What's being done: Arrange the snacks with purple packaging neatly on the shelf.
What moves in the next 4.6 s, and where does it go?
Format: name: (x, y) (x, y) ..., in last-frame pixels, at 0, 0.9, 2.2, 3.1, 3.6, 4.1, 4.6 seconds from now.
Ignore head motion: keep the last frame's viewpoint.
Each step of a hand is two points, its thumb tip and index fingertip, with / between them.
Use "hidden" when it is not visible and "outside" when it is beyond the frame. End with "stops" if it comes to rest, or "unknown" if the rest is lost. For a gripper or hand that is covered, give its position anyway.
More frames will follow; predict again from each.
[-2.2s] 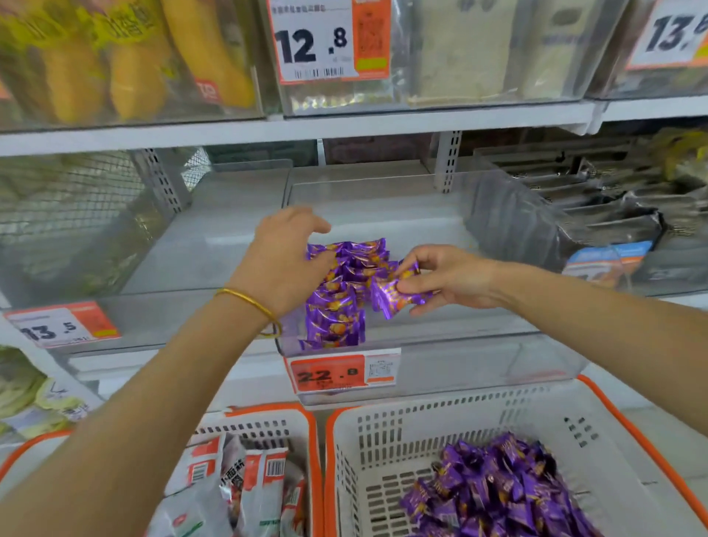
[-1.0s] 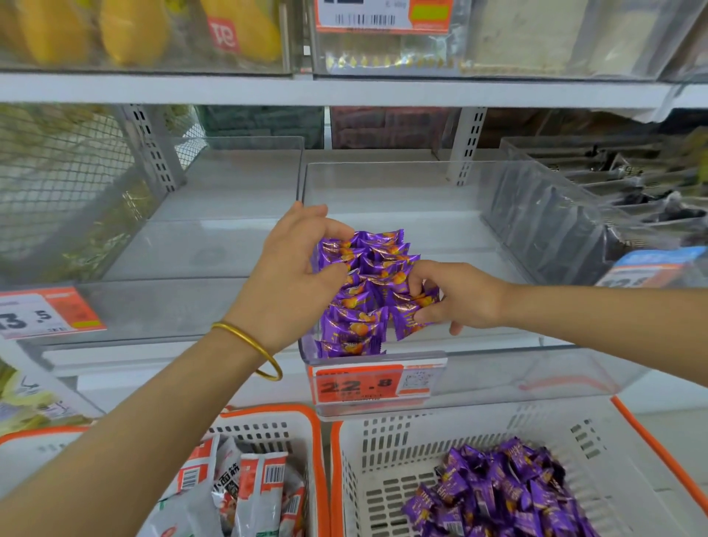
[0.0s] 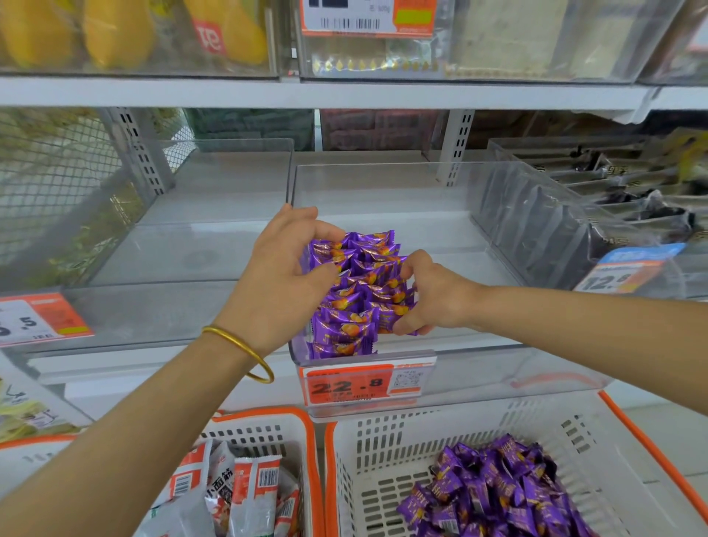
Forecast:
bunch of purple snack packets: hidden hidden (443, 513) outside (464, 495) (431, 505) (433, 499)
left hand: (327, 263)/(347, 231) (329, 230)/(335, 207) outside/(401, 531) outside/(438, 535) (400, 476)/(400, 461) (414, 462)/(443, 470) (412, 463)/(415, 463)
right hand: (390, 330)/(399, 280) (419, 297)/(408, 244) outside/(430, 486) outside/(426, 481) (491, 488)/(483, 479) (470, 514)/(453, 479) (488, 486)/(481, 473)

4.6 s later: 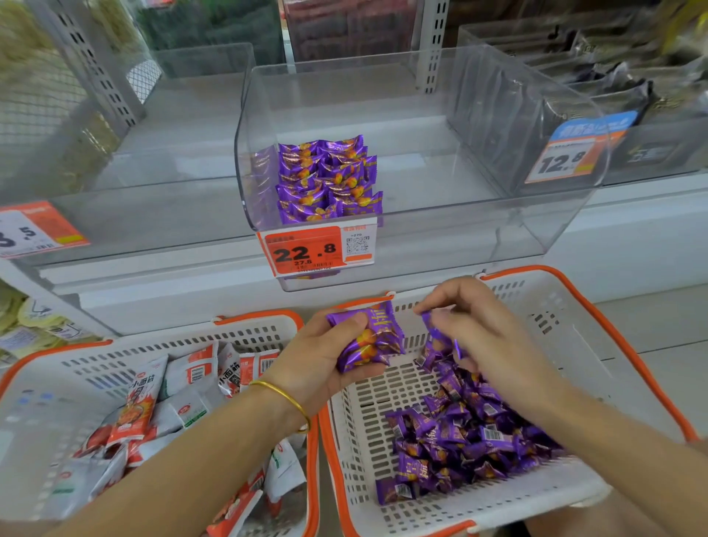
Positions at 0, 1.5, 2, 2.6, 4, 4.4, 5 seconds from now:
bunch of purple snack packets: (382, 335) (435, 227) (398, 160) (398, 215) (389, 227) (361, 224) (371, 232)
left hand: (366, 314)/(370, 315) (439, 256)/(429, 225) (387, 170)/(396, 151) (365, 213)/(381, 195) (368, 227)/(374, 205) (349, 190)/(367, 192) (389, 394)/(398, 391)
right hand: (424, 319)/(418, 310) (457, 282)/(431, 171) (415, 158)/(416, 130) (411, 218)/(411, 191) (410, 230)/(408, 210) (368, 253)/(382, 233) (430, 381)/(422, 373)

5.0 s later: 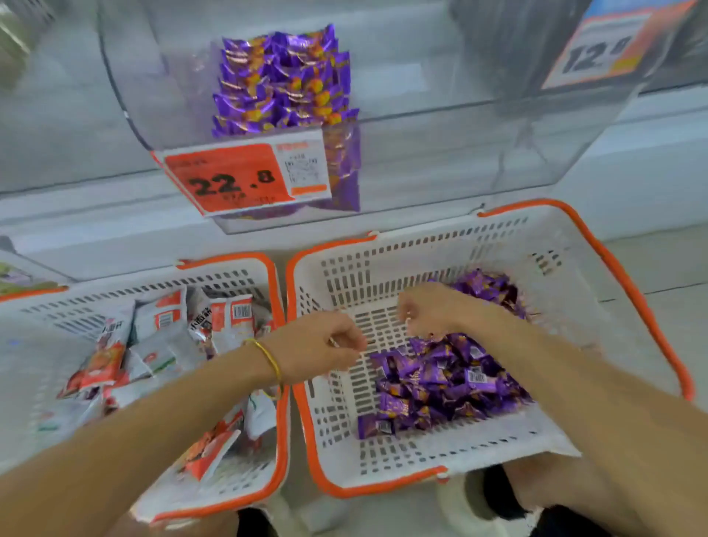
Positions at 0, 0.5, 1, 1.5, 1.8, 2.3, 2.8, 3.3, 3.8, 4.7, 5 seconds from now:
bunch of purple snack packets: hidden (386, 381) (386, 325) (362, 312) (351, 306) (388, 275) (348, 300) (378, 244) outside (387, 55) (385, 55)
left hand: (360, 349)/(370, 345) (334, 372)/(341, 372) (391, 339)/(362, 308) (371, 333)/(360, 271) (359, 344)/(347, 287) (348, 298)/(359, 269) (353, 288)/(390, 253) (369, 293)/(355, 184) (338, 68)/outside (388, 76)/(385, 42) (383, 78)/(372, 37)
right hand: (411, 331)/(403, 322) (393, 395)/(377, 374) (381, 317)/(379, 292) (363, 320)/(369, 293) (342, 328)/(354, 281) (420, 237)/(439, 193) (360, 320)/(359, 290) (430, 240)/(454, 197) (440, 3)/outside (388, 40)/(389, 4) (408, 42)/(407, 9)

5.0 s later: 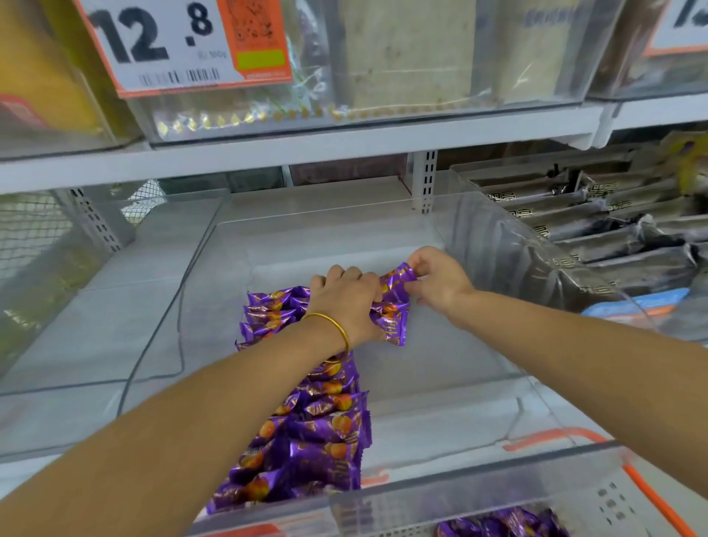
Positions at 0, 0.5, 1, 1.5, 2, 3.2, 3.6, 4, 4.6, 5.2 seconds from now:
bunch of purple snack packets: (392, 304) (388, 308) (375, 307) (368, 302) (368, 302) hidden hidden (373, 295) stops
left hand: (391, 328)/(380, 292) (392, 327)/(370, 285) (345, 294)/(344, 285) (349, 312)/(341, 298) (348, 307)/(332, 296) outside outside outside outside outside
right hand: (412, 289)/(409, 273) (392, 275)/(393, 281) (376, 338)/(380, 288) (369, 328)/(388, 279) (366, 332)/(389, 292) outside outside outside outside outside

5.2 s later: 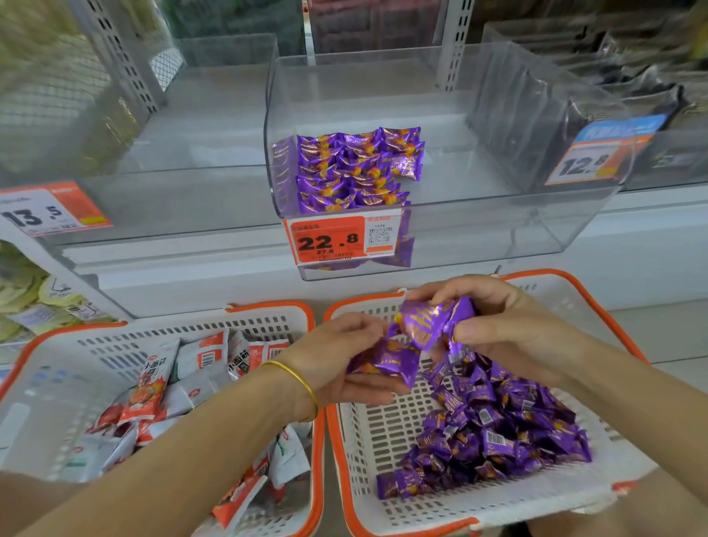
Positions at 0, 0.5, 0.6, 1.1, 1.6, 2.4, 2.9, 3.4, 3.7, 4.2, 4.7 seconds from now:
bunch of purple snack packets: (415, 334) (412, 325) (410, 328) (410, 337) (407, 339) (408, 324) (420, 304) (450, 146) (428, 187) (413, 181) (407, 184)
left hand: (391, 323)/(404, 332) (372, 312)/(366, 319) (371, 318)/(363, 322) (384, 315)/(390, 310) (380, 293)/(403, 312) (403, 322)/(407, 312) (432, 296)/(416, 278) (450, 119)/(467, 103) (419, 173)/(429, 144) (414, 169)/(417, 151) (404, 158)/(408, 140)
right hand: (459, 350)/(433, 309) (447, 345)/(426, 305) (445, 340)/(426, 307) (417, 346)/(417, 328) (421, 348)/(415, 320) (444, 330)/(459, 313) (450, 319)/(441, 270) (475, 154)/(479, 114) (441, 190)/(437, 169) (418, 195)/(424, 162) (418, 203)/(422, 184)

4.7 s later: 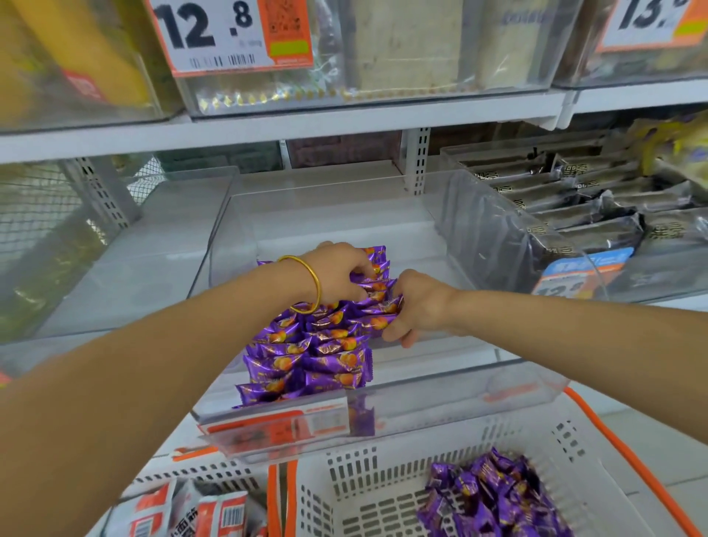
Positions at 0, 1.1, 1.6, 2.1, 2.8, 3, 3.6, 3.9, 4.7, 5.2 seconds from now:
left hand: (367, 289)/(372, 266) outside outside outside outside outside outside outside outside/(360, 532) (347, 531)/(351, 527)
right hand: (385, 340)/(387, 320) (429, 523)/(420, 473) (431, 524)/(425, 483) outside/(422, 529) outside outside/(442, 533) outside outside/(380, 530) outside/(363, 520) (429, 512)/(419, 509)

